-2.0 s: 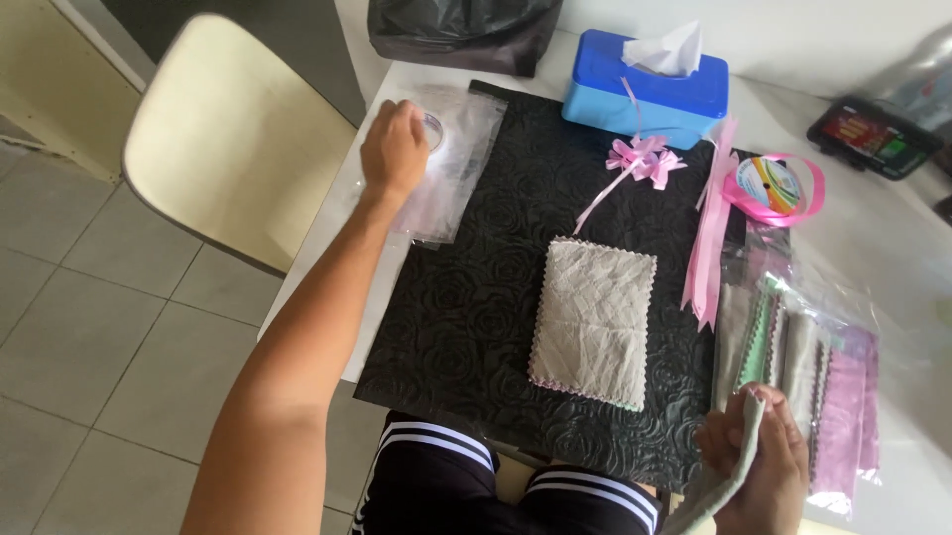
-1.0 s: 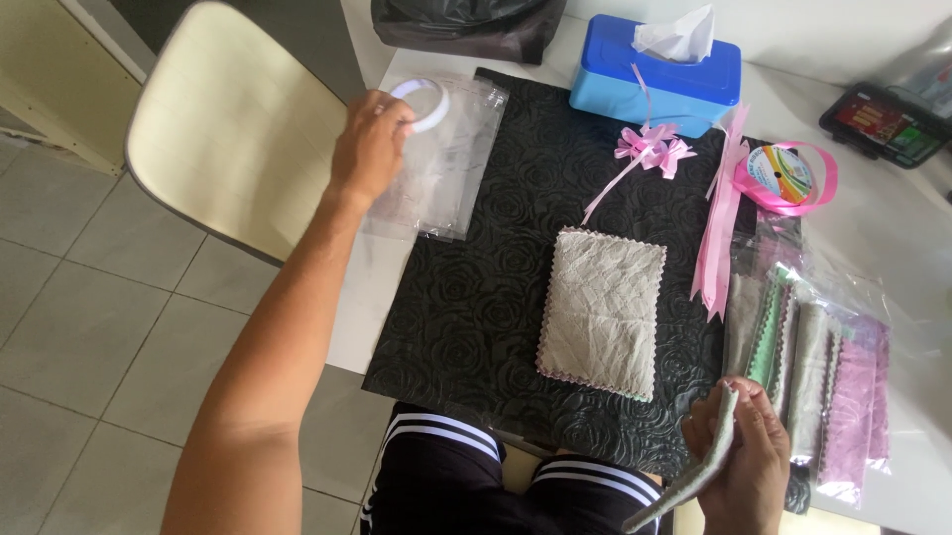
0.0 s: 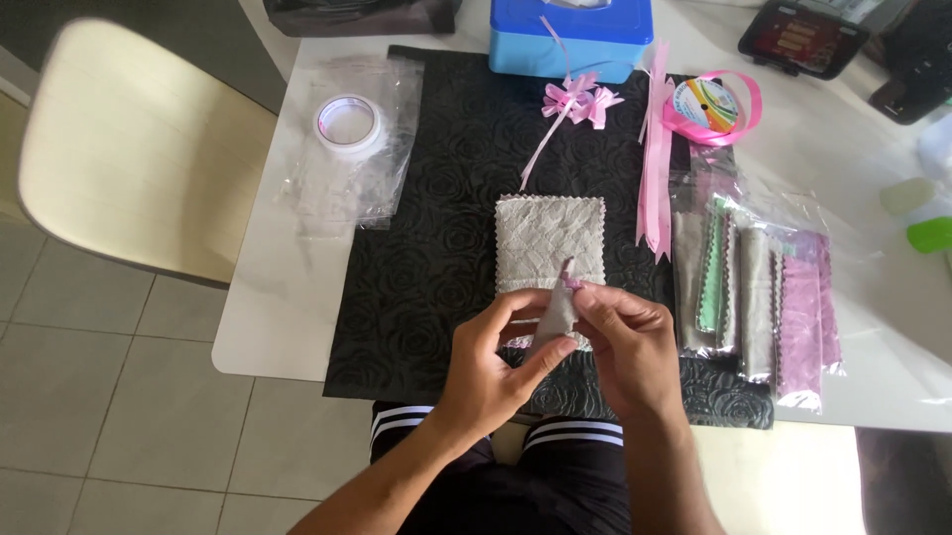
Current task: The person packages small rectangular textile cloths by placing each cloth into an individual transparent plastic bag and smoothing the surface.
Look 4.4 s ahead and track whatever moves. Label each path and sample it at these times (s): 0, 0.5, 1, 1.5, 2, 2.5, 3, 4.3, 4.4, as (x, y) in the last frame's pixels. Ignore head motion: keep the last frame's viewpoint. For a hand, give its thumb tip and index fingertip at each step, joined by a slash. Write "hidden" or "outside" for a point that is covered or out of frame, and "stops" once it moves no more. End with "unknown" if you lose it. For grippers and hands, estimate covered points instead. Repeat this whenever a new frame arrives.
pink and grey cloth: (558, 315) (554, 303) (551, 324) (549, 279) stops
pink and grey cloth: (799, 324) (799, 324) (799, 324) (799, 324) (799, 324) (799, 324) (828, 295) (535, 390) (536, 390)
clear plastic bag: (799, 315) (799, 315) (799, 315) (799, 315) (799, 315) (799, 315) (827, 278) (559, 377) (560, 377)
left hand: (572, 338)/(558, 297) (553, 300)/(572, 295) (507, 267)/(513, 289) (516, 224)/(499, 210) (518, 223)/(506, 184) (611, 316)/(597, 253) (648, 349)/(654, 326) (555, 394)/(522, 405) (551, 392)/(517, 403)
right hand: (585, 295)/(575, 292) (570, 308)/(577, 291) (618, 280)/(607, 284) (579, 222)/(590, 211) (598, 249)/(617, 224) (728, 294)/(736, 279) (831, 336)/(830, 327) (604, 334)/(586, 292) (603, 322)/(600, 289)

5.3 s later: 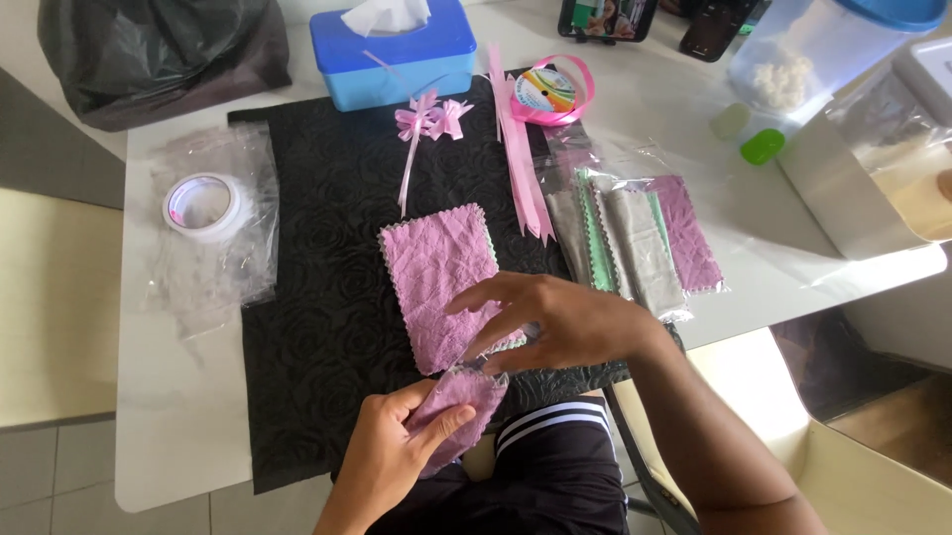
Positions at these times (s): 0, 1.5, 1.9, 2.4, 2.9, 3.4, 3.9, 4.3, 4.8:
white tape roll: (205, 205) (205, 205) (209, 204) (177, 189) (191, 208) (201, 209) stops
pink and grey cloth: (454, 413) (449, 332) (341, 249) (334, 237) (323, 175) (403, 249) (452, 273) (458, 294) (452, 283)
clear plastic bag: (469, 394) (324, 252) (201, 229) (223, 217) (233, 222) stops
left hand: (472, 411)/(442, 433) (226, 246)/(272, 231) (215, 233)/(211, 226) (171, 215)/(166, 210) (185, 208)/(184, 205) (410, 287)/(385, 254) (401, 271)/(411, 286) (402, 268)/(398, 268) (435, 265)/(438, 234)
right hand: (489, 375)/(463, 362) (378, 255)/(373, 261) (243, 178)/(249, 184) (259, 190)/(266, 191) (294, 157)/(302, 152) (438, 250)/(411, 246) (487, 243)/(481, 244) (472, 241)/(473, 245) (474, 254)/(461, 225)

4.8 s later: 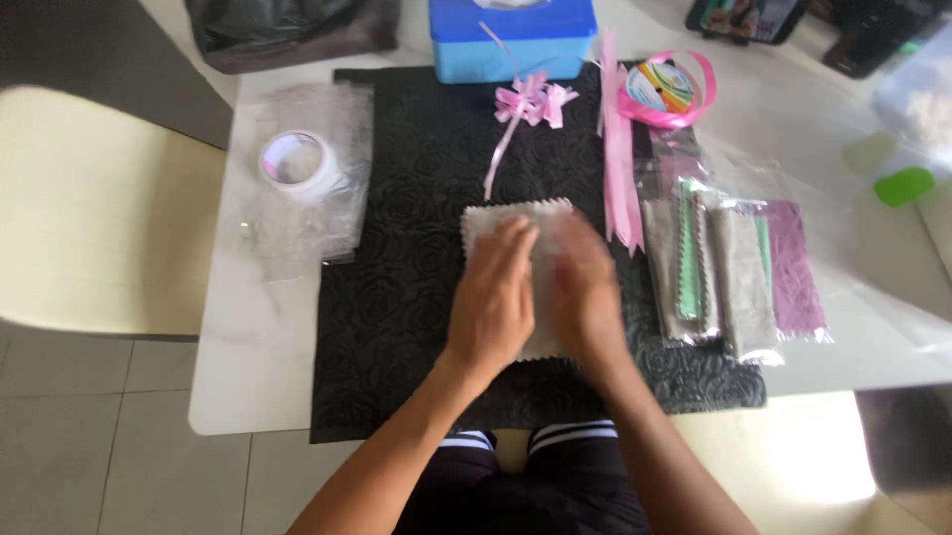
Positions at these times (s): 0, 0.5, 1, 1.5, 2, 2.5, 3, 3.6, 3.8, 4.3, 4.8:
pink and grey cloth: (745, 279) (736, 267) (759, 286) (524, 371) (533, 387) (543, 398) (565, 324) (526, 350) (518, 282) (434, 207) (432, 201)
clear plastic bag: (744, 270) (737, 259) (771, 263) (542, 342) (551, 371) (560, 392) (519, 370) (422, 261) (413, 227) (323, 163) (329, 171)
left hand: (519, 261)/(529, 229) (538, 280)/(500, 230) (616, 329)/(606, 283) (530, 371)/(498, 396) (537, 400)/(514, 404) (542, 419)/(533, 402) (493, 402)/(493, 398) (399, 246)/(423, 244) (315, 178)/(332, 176) (302, 184)/(305, 180) (287, 178)/(292, 172)
right hand: (562, 257)/(554, 223) (721, 278)/(740, 267) (775, 320)/(757, 321) (639, 329)/(629, 318) (613, 334)/(595, 340) (585, 386)/(552, 371) (619, 294)/(600, 281) (443, 289)/(434, 280) (438, 212)/(430, 208) (352, 148)/(360, 158) (346, 151)/(363, 160)

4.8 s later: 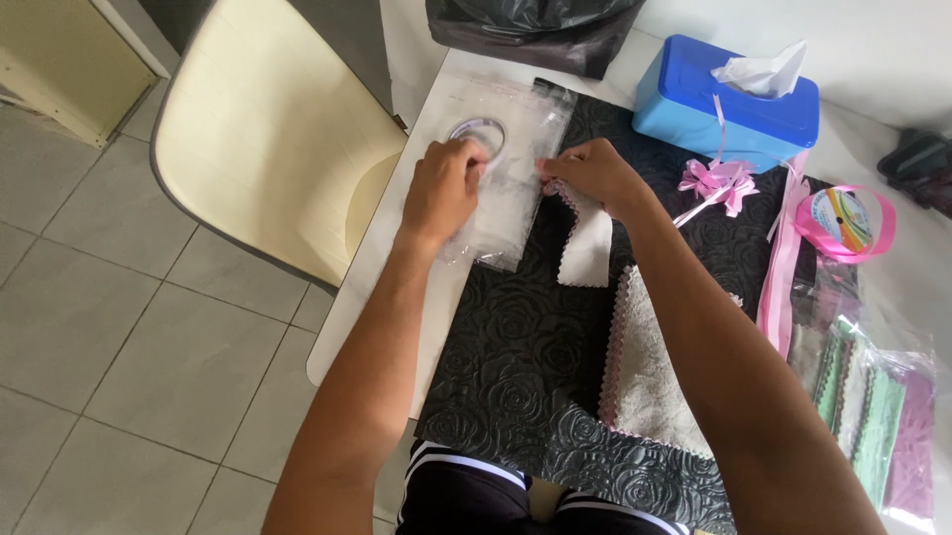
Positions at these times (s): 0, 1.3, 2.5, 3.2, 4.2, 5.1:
white tape roll: (476, 143) (483, 163) stops
pink and grey cloth: (585, 238) (688, 375) (678, 362) stops
mint green cloth: (878, 431) (878, 431) (878, 431) (878, 431) (898, 455) outside
clear plastic bag: (881, 419) (881, 419) (881, 419) (881, 419) (899, 440) outside
left hand: (477, 167)/(483, 164) (665, 324)/(659, 328) (733, 414)/(739, 348) outside outside (388, 531)/(400, 521)
right hand: (540, 164)/(548, 177) (761, 352)/(743, 364) (785, 391)/(798, 379) (848, 443)/(867, 440) (851, 449)/(871, 443) outside

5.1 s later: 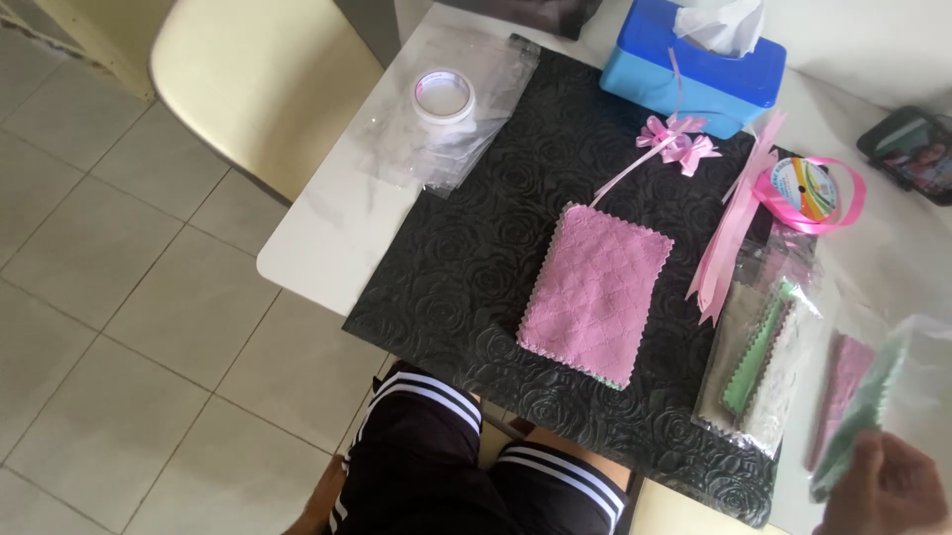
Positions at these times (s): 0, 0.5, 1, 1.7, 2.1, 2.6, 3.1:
mint green cloth: (860, 416) (577, 366) (534, 372) (501, 418) (473, 418) (613, 326) (496, 298)
clear plastic bag: (875, 394) (585, 343) (565, 362) (541, 413) (508, 406) (452, 380) (470, 217)
left hand: (343, 456)/(359, 452) (486, 363)/(505, 326) (557, 393)/(549, 391) (537, 432)/(539, 416) (509, 425)/(489, 412) (484, 387)/(503, 384) (465, 194)/(515, 212)
right hand: (868, 430)/(867, 435) (598, 401)/(608, 390) (625, 361)/(630, 327) (580, 418)/(549, 390) (567, 394)/(551, 372) (630, 353)/(613, 299) (528, 244)/(532, 255)

